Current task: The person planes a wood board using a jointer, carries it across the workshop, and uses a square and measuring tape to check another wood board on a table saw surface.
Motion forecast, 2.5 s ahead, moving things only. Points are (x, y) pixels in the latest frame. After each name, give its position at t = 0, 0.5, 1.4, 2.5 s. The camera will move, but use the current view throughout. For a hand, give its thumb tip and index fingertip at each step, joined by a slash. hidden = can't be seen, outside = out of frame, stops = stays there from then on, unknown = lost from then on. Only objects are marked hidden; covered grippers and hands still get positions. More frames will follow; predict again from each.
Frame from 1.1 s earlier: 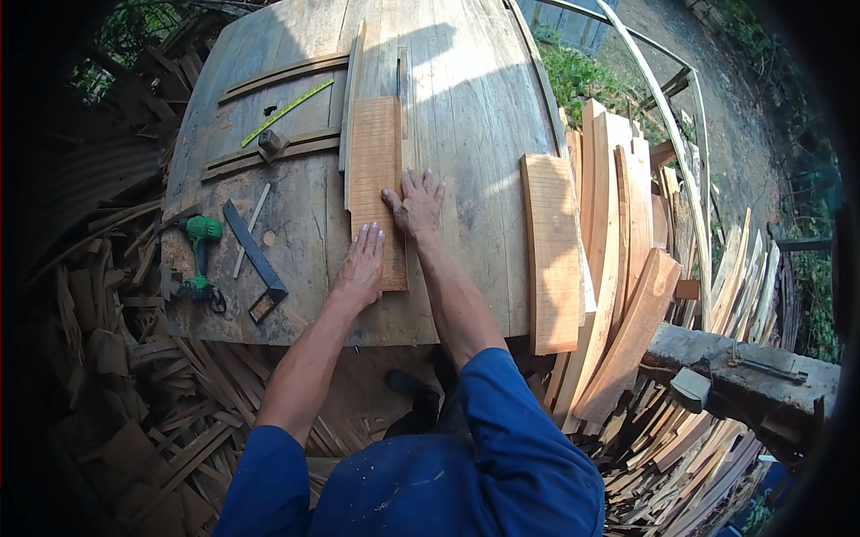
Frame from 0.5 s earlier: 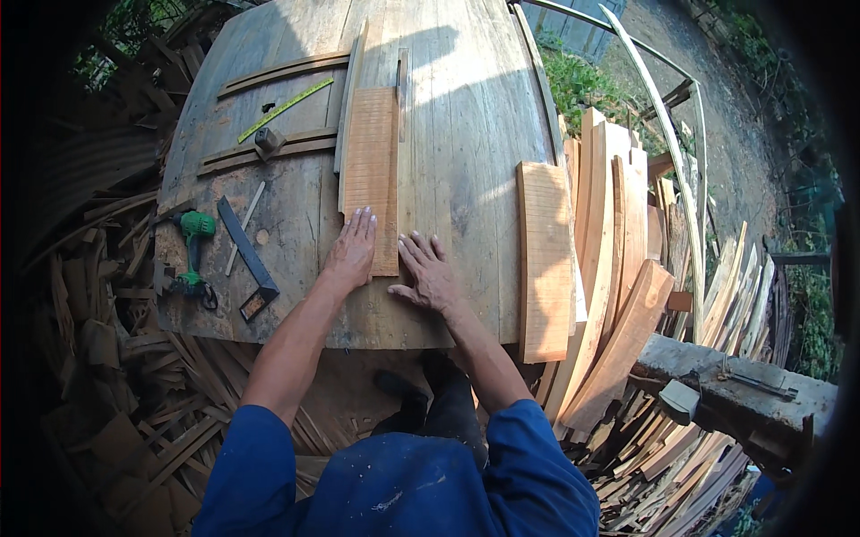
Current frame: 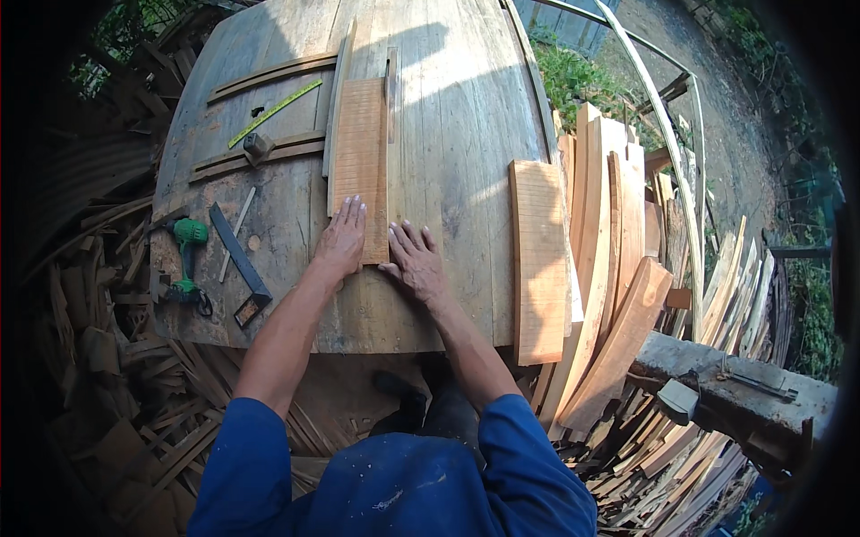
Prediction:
flat reddish-brown wood board: (360, 165) (362, 151) (362, 127) (362, 96)
left hand: (354, 263)/(360, 206) (353, 248)/(360, 192) (349, 219)/(360, 161) (347, 179)/(359, 126)
right hand: (381, 266)/(392, 231) (437, 238)/(451, 213) (445, 238)/(453, 217) (452, 218)/(462, 195)

